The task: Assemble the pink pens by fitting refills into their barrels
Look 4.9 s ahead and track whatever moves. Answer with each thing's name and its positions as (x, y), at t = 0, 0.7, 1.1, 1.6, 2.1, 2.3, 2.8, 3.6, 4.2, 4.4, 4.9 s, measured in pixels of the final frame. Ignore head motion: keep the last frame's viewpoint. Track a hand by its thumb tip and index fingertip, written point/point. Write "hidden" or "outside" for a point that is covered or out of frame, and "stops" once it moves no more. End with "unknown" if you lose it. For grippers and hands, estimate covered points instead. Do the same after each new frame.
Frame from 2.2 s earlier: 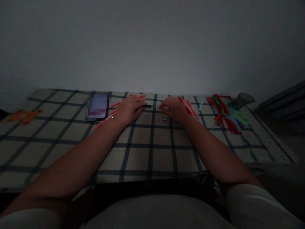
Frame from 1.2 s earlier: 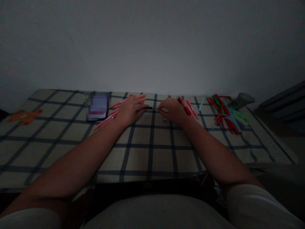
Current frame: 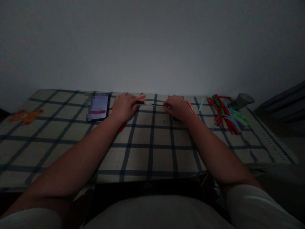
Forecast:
black pen: (140, 102) (142, 104) (147, 112) (147, 114) (147, 113) (146, 112) (145, 107) (145, 106) (141, 103) stops
thin black pen refill: (158, 105) (158, 110) (157, 112) (157, 112) (157, 112) (157, 112) (157, 112) (155, 114) (159, 106) stops
left hand: (140, 104)/(141, 101) (141, 106)/(144, 103) (147, 114)/(150, 113) (147, 115)/(151, 115) (147, 115)/(149, 114) (146, 113)/(149, 113) (144, 109)/(146, 107) (142, 109)/(146, 107) (140, 105)/(143, 101) stops
right hand: (165, 107)/(163, 108) (166, 110)/(162, 111) (163, 111)/(158, 110) (167, 110)/(163, 111) (167, 110)/(162, 110) (166, 110)/(161, 109) (172, 97)/(167, 96) (160, 114)/(160, 114) (166, 109)/(163, 110) stops

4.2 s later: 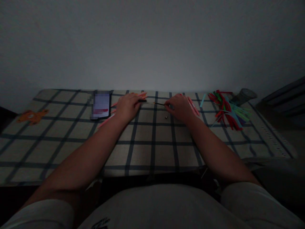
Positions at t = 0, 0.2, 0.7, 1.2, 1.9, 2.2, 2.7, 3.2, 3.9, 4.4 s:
black pen: (142, 101) (141, 100) (142, 100) (142, 101) (146, 105) (150, 110) (149, 108) (148, 106) (149, 107) (150, 108)
thin black pen refill: (160, 104) (161, 104) (162, 104) (161, 104) (157, 106) (156, 110) hidden hidden hidden hidden
left hand: (141, 103)/(144, 99) (141, 102)/(144, 98) (141, 102)/(144, 99) (141, 103)/(145, 99) (144, 106)/(147, 104) (151, 112)/(153, 110) (148, 110)/(151, 108) (146, 108)/(149, 106) (147, 109)/(150, 107) (149, 110)/(151, 108)
right hand: (167, 106)/(165, 107) (167, 105)/(165, 106) (167, 106)/(165, 107) (167, 105)/(165, 107) (165, 108)/(162, 108) (158, 112)/(157, 112) (167, 108)/(165, 109) (164, 107)/(162, 107) (163, 107)/(161, 109) (160, 109)/(157, 110)

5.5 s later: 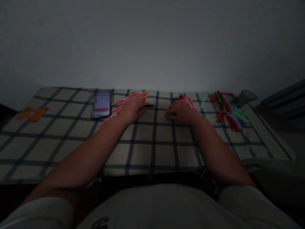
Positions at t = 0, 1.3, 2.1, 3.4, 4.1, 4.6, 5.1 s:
small metal pen tip cone: (166, 116) (160, 108) (157, 108) hidden hidden hidden hidden
left hand: (148, 108)/(150, 106) (151, 110)/(152, 108) (151, 109)/(153, 107) (152, 111)/(154, 109) stops
right hand: (166, 117)/(165, 116) (160, 110)/(159, 109) (158, 109)/(154, 109) (157, 109)/(158, 114) stops

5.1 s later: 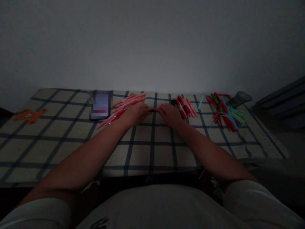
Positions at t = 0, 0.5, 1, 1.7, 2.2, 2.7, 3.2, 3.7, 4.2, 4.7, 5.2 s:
black pen: (152, 110) (152, 109) (153, 112) (152, 110) (153, 108) (154, 108) (152, 105) (155, 108) (156, 108) (155, 108) (159, 116)
left hand: (151, 113)/(154, 111) (150, 111)/(152, 109) (150, 114)/(153, 111) (150, 109)/(151, 110) (148, 109)/(149, 107) (149, 110)/(148, 110) (149, 108)/(148, 110) (156, 112)/(151, 115) (156, 113)/(150, 116) (157, 119)/(159, 107) (158, 134)/(162, 124)
right hand: (155, 109)/(157, 113) (156, 111)/(154, 110) (157, 114)/(155, 115) (154, 108)/(155, 116) (158, 106)/(160, 114) (159, 103)/(162, 114) (160, 103)/(154, 102) (160, 102)/(157, 102) (160, 102)/(157, 100) (167, 95)/(164, 97) (165, 96)/(161, 100)

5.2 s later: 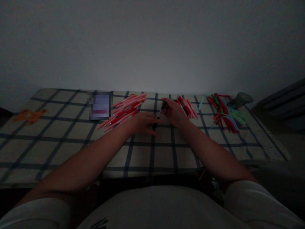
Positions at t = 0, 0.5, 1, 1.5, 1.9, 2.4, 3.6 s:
black pen: (159, 116) (159, 115) (165, 111) (157, 113) (182, 105) (182, 110) (182, 113)
left hand: (158, 135)/(162, 124) (157, 135)/(162, 122) (157, 125)/(162, 116) (155, 122)/(161, 116) (155, 120)/(158, 118) (152, 116)/(154, 116) (126, 95)/(126, 95)
right hand: (165, 97)/(161, 101) (163, 99)/(158, 102) (163, 99)/(160, 104) (154, 111)/(154, 109) (179, 100)/(178, 98) (177, 104)/(177, 101) (138, 117)/(132, 113)

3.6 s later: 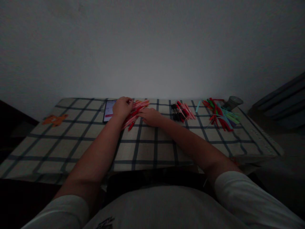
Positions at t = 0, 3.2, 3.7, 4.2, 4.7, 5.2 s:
red pen: (136, 113) (156, 105) stops
left hand: (133, 101)/(132, 101) (154, 105)/(154, 106) (154, 106)/(153, 106) stops
right hand: (143, 119)/(137, 116) (154, 97)/(158, 105) stops

